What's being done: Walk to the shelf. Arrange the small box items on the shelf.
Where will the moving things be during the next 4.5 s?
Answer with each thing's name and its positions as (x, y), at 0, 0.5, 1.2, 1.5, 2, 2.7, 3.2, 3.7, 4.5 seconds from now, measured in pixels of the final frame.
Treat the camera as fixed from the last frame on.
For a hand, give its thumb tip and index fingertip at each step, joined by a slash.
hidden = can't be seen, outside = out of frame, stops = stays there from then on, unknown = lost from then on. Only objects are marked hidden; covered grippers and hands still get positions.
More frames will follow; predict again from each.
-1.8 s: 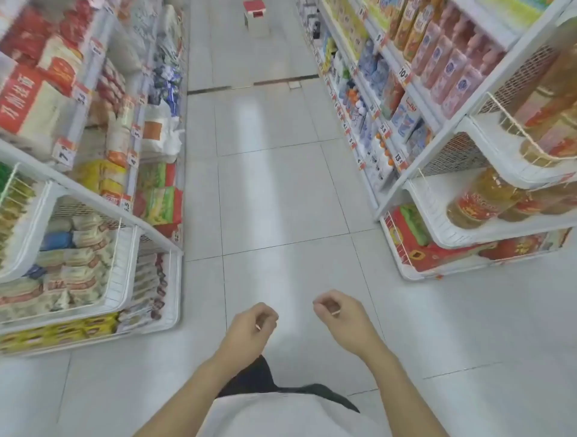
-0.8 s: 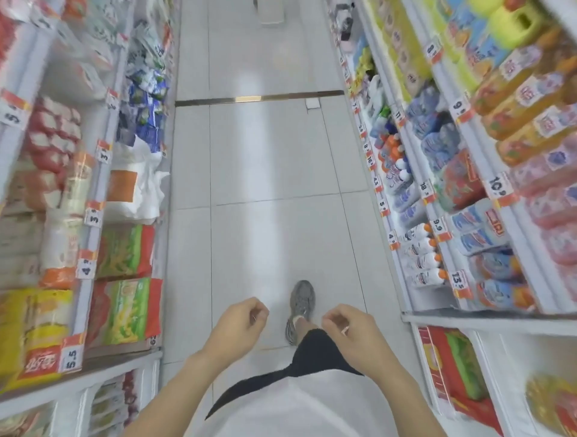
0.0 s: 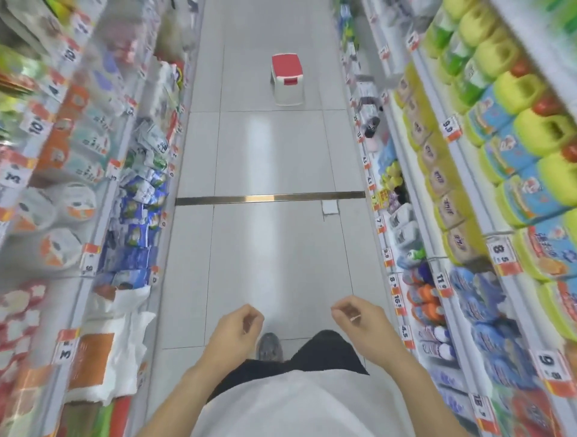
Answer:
left hand: (259, 320)/(264, 327) (296, 130)/(300, 132) outside/(315, 0) outside outside outside (371, 0)/(373, 1) (376, 4)/outside (378, 4)/outside
right hand: (335, 313)/(332, 315) (342, 129)/(341, 131) outside outside outside outside (371, 5)/(372, 7) (379, 5)/(389, 1) (392, 7)/(404, 5)

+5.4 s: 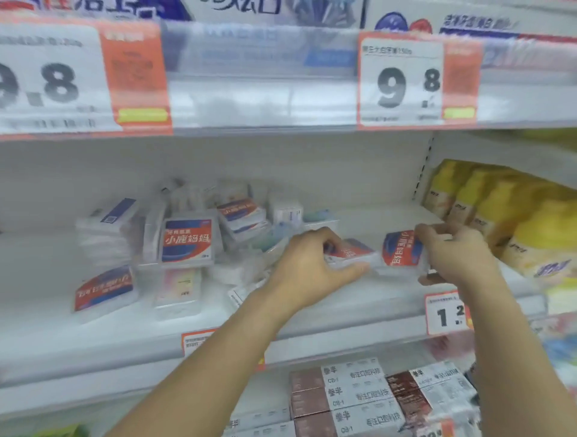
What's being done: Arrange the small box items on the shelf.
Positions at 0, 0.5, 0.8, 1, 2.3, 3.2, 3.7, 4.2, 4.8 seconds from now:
red and blue floss box: (352, 254) (403, 263) (406, 263) (408, 263) (408, 263) (408, 263) (408, 263) hidden hidden
red and blue floss box: (402, 250) (447, 258) stops
red and blue floss box: (105, 291) (105, 291) (105, 291) (105, 291) (115, 290) (129, 218) (392, 253) (407, 262) (405, 264)
red and blue floss box: (188, 241) (188, 241) (188, 241) (188, 241) (188, 241) (229, 196) (433, 236) (412, 236) (389, 236)
floss box with blue stripe: (110, 216) (110, 216) (110, 216) (110, 216) (110, 216) (110, 216) (110, 216) (110, 216) (122, 211)
pink and yellow floss box: (236, 268) (236, 268) hidden hidden (199, 291) (180, 297) stops
left hand: (367, 265)/(345, 252) (403, 267)/(391, 249) (293, 263)/(286, 245) (257, 287)/(263, 264) (125, 303)/(120, 277) (139, 230)/(113, 195) (408, 263)/(385, 254) (405, 271)/(378, 241) (147, 216)/(124, 191)
right hand: (417, 225)/(422, 232) (454, 235)/(453, 232) (347, 231)/(345, 233) (273, 247)/(274, 242) (225, 283)/(214, 265) (227, 196)/(245, 195) (439, 215)/(447, 212) (400, 214)/(398, 213) (193, 227)/(195, 233)

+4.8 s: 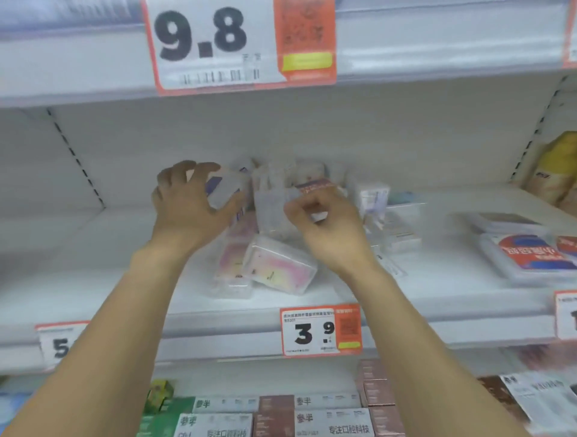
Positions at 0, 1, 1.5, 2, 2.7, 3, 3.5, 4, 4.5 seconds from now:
floss box with blue stripe: (216, 187) (201, 211) (129, 270) (129, 270) (129, 270) (118, 276) (151, 246) (270, 186) (486, 185)
red and blue floss box: hidden (180, 254) (180, 254) (180, 254) (180, 254) (168, 256) (149, 260) (306, 217) (540, 197)
clear floss pick pack: hidden hidden (194, 207) (146, 194) (27, 255) outside outside hidden hidden
clear floss pick pack: (275, 209) (271, 204) (239, 212) (236, 204) (79, 286) (111, 283) (64, 288) (64, 288) hidden
left hand: (241, 192)/(218, 167) (209, 215)/(196, 185) (187, 209)/(171, 193) (140, 189)/(101, 175) (21, 252)/outside (75, 259)/(66, 251) (172, 216)/(172, 206) (278, 165)/(281, 180) (471, 197)/(466, 182)
right hand: (289, 203)/(290, 210) (266, 202)/(286, 175) (217, 210)/(242, 183) (206, 216)/(224, 175) (26, 304)/(50, 273) (128, 276)/(147, 238) (157, 271)/(171, 207) (315, 214)/(334, 174) (536, 191)/(561, 180)

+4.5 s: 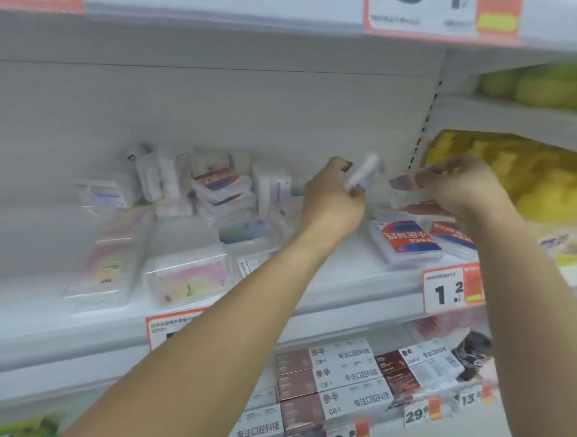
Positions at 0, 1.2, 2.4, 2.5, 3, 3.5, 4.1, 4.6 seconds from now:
floss box with blue stripe: (362, 173) (387, 201) hidden hidden hidden hidden hidden hidden
red and blue floss box: (219, 183) (226, 189) (409, 184) (425, 200) (404, 204) hidden hidden hidden
red and blue floss box: (225, 205) hidden (441, 159) (448, 163) (424, 186) hidden hidden hidden
floss box with blue stripe: (173, 171) (173, 171) (173, 171) (173, 171) (173, 171) (163, 171) (151, 170) (182, 176)
clear box with purple label: (106, 192) (106, 192) (106, 192) (106, 192) (106, 192) (106, 192) (100, 192) (82, 228)
left hand: (354, 186)/(351, 171) (232, 216)/(228, 181) (394, 197)/(392, 183) (415, 216)/(410, 193) (408, 236)/(405, 188) (206, 175)/(201, 174) (107, 206)/(86, 169) (83, 198)/(76, 181)
right hand: (408, 180)/(427, 170) (208, 204)/(236, 162) (455, 121)/(468, 142) (443, 142)/(458, 145) (423, 183)/(439, 211) (284, 169)/(297, 178) (118, 202)/(110, 136) (155, 178)/(176, 166)

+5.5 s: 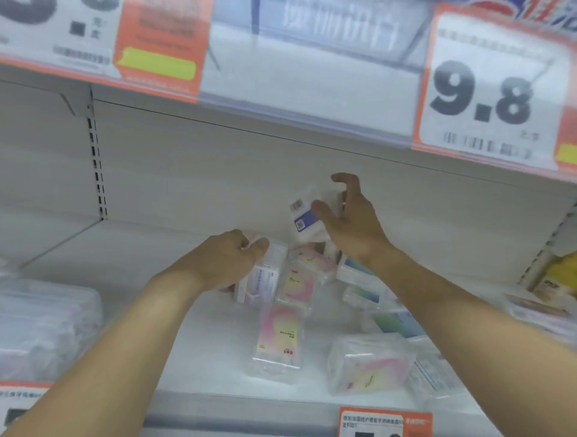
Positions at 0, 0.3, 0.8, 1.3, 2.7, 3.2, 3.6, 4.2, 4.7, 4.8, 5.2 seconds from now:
floss box with blue stripe: (311, 214) (389, 249) (484, 295) (552, 312) (552, 349) (568, 352) (574, 353) stops
floss box with blue stripe: (393, 265) (427, 276) outside outside outside outside outside hidden hidden hidden hidden
clear box with purple label: (261, 275) (253, 272) (253, 272) (253, 272) (253, 272) (253, 272) (253, 272) (255, 260) (226, 247) (215, 230) (133, 228)
clear box with purple label: (411, 274) (411, 274) (411, 274) (411, 274) (411, 274) (411, 274) (413, 278) (363, 265) (361, 279) (364, 266) (231, 268)
left hand: (266, 238)/(251, 246) (404, 251)/(375, 197) (547, 307)/(479, 266) outside/(557, 301) outside/(551, 322) outside/(554, 324) (472, 354)/(416, 312) (276, 272)/(262, 244) (234, 226)/(201, 210) (216, 214)/(187, 194) (147, 245)/(153, 208)
right hand: (317, 201)/(328, 177) (410, 230)/(393, 245) outside outside outside outside (460, 310)/(450, 279) (379, 286)/(381, 259) (366, 294)/(373, 250) (367, 283)/(381, 235) (220, 286)/(252, 224)

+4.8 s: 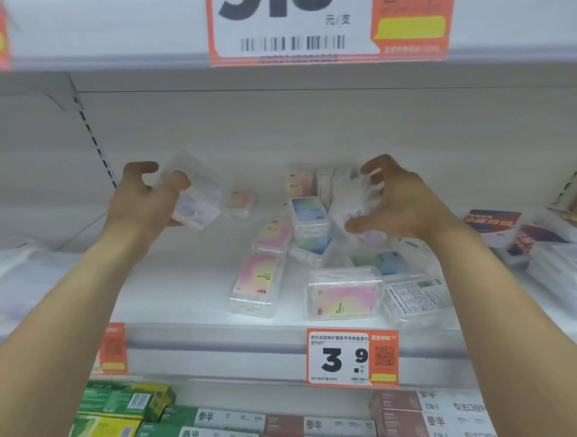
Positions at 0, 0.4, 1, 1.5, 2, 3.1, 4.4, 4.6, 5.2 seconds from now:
clear box with purple label: (194, 192) (118, 200) (79, 230) (73, 233) stops
clear box with purple label: (356, 207) (211, 224) (142, 257) stops
blue and green floss box: (309, 215) (309, 215) (309, 215) (316, 221) (325, 228) (309, 219) (319, 220) stops
clear floss box with white label: (326, 186) (326, 186) (326, 186) (326, 186) (326, 186) (326, 186) (321, 185) (339, 187) (361, 222)
pink and yellow floss box: (239, 204) (239, 204) (239, 204) (239, 204) (239, 204) (239, 204) (270, 210) (283, 220) (255, 219)
left hand: (186, 177)/(163, 163) (133, 213)/(131, 181) (83, 240)/(65, 211) (258, 211)/(252, 196) (327, 224)/(320, 204) (322, 223)/(299, 197) (279, 214)/(269, 203) (283, 222)/(280, 212) (256, 235)/(252, 222)
right hand: (346, 222)/(361, 172) (182, 237)/(209, 180) (105, 278)/(162, 223) (272, 247)/(287, 202) (386, 198)/(406, 197) (397, 293)/(390, 236) (325, 196)/(328, 168) (335, 196)/(341, 170) (360, 237)/(373, 207)

